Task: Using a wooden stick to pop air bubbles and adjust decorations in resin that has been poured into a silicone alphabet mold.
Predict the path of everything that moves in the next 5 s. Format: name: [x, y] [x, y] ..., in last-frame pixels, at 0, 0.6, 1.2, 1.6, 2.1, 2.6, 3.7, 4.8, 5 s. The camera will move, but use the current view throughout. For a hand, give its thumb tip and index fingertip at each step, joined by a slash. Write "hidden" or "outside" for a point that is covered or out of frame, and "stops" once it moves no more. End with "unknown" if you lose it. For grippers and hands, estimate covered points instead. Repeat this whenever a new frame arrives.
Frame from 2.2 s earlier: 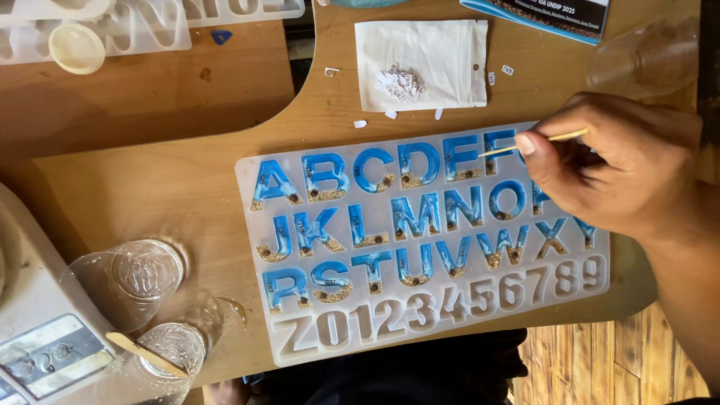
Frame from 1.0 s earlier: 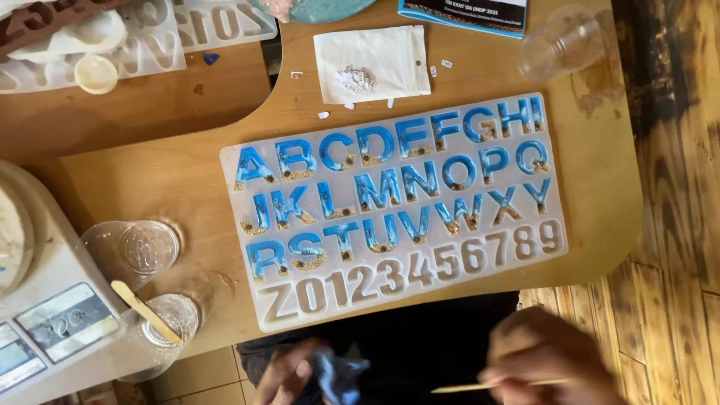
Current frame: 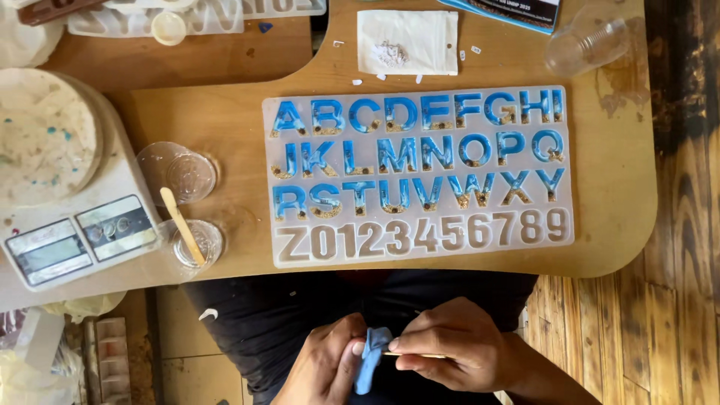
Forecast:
thin wooden stick: [414, 354] [519, 265] [400, 168] [368, 136] [364, 143] [344, 140] [300, 134] [271, 155] [266, 156]
small blue cloth: [370, 358] [304, 312] hidden hidden hidden hidden hidden hidden hidden
left hand: [360, 344]/[365, 353] [308, 289]/[316, 323] [339, 292]/[337, 287] [319, 284]/[334, 301] [312, 279]/[335, 307] [313, 275]/[335, 304] [311, 273]/[330, 299] [310, 276]/[334, 305] [311, 277]/[334, 305]
right hand: [400, 364]/[395, 346] [519, 271]/[511, 253] [394, 168]/[403, 163] [359, 138]/[379, 139] [356, 146]/[376, 144] [336, 139]/[351, 139] [294, 136]/[308, 132] [266, 163]/[276, 150] [261, 164]/[270, 150]

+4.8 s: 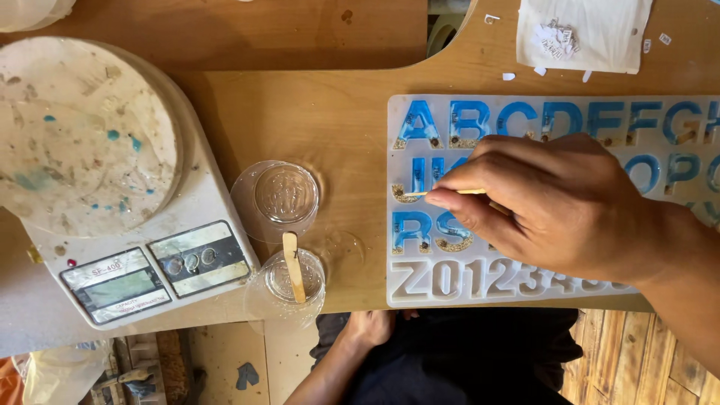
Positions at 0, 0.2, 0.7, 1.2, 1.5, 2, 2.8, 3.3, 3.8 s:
thin wooden stick: [446, 192] [439, 193] [493, 203] [536, 248] [522, 245] [513, 240] [513, 244] [507, 245] [518, 252]
right hand: [437, 202]/[453, 186] [431, 204]/[446, 186] [487, 208]/[497, 201] [530, 244]/[539, 233] [516, 243]/[523, 231] [509, 240]/[516, 228] [507, 243]/[512, 232] [497, 251]/[508, 240] [511, 251]/[519, 243]

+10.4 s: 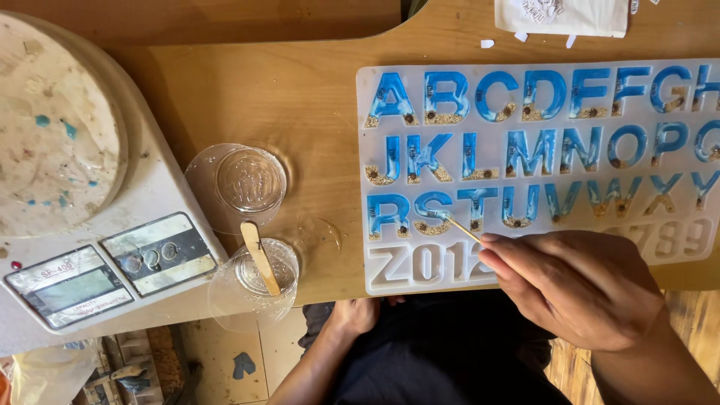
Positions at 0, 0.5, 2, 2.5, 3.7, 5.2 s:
thin wooden stick: [486, 244] [485, 244] [487, 246] [482, 244] [415, 214] [398, 201]
small blue cloth: hidden hidden [372, 403] [352, 370] [341, 371] [338, 372]
left hand: [374, 274]/[397, 301] [373, 275]/[397, 301] [416, 399]/[393, 365] [395, 404]/[373, 337] outside/[353, 331] outside/[353, 331]
right hand: [481, 252]/[490, 241] [480, 254]/[490, 241] [484, 253]/[489, 239] [479, 254]/[487, 241] [407, 214]/[419, 205] [389, 196]/[403, 194]

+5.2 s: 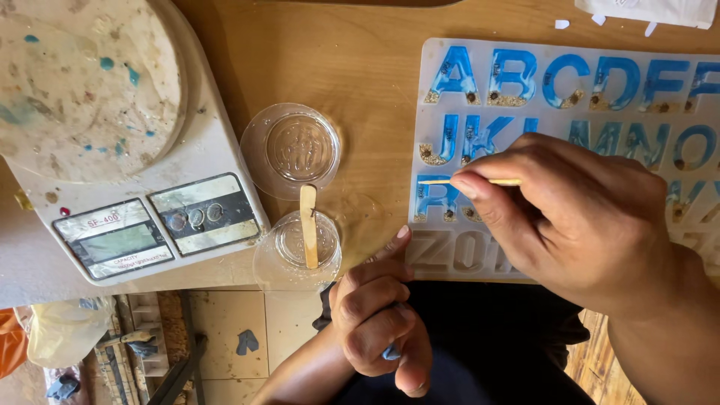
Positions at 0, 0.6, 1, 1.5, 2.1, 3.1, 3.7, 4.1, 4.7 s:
thin wooden stick: [470, 182] [467, 182] [474, 178] [497, 183] [506, 199] [482, 218] [488, 215] [669, 308] outside
small blue cloth: [390, 352] [391, 353] [391, 352] [392, 353] [392, 353] [392, 351] [392, 350] [384, 369] outside
left hand: [404, 392]/[403, 313] [405, 390]/[403, 313] [405, 390]/[403, 313] [407, 391]/[403, 312] [407, 389]/[401, 313] [408, 388]/[402, 312] [408, 389]/[402, 312] [384, 386]/[399, 339] outside/[618, 398]
right hand: [462, 176]/[475, 177] [457, 178]/[470, 177] [464, 175]/[482, 174] [486, 181]/[503, 176] [494, 196]/[510, 190] [469, 214]/[496, 215] [481, 212]/[499, 215] outside outside

